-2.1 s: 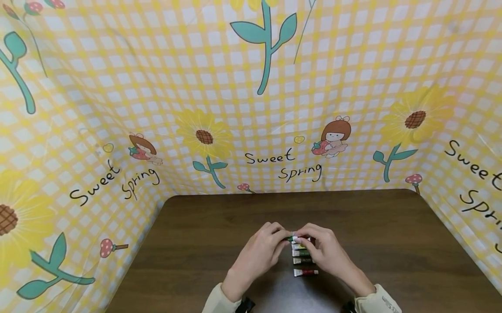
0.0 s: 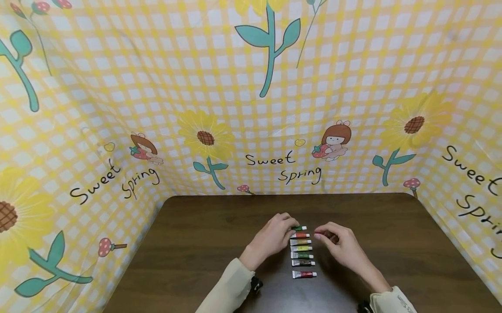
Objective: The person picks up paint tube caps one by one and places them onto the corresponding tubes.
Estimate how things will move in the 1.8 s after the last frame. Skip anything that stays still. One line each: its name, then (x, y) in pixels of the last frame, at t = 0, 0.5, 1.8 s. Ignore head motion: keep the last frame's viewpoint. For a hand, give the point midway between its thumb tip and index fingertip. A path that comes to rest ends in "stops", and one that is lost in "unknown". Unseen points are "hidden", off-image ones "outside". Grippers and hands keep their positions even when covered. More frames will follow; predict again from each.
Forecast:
right hand: (306, 234) (308, 233) (318, 231)

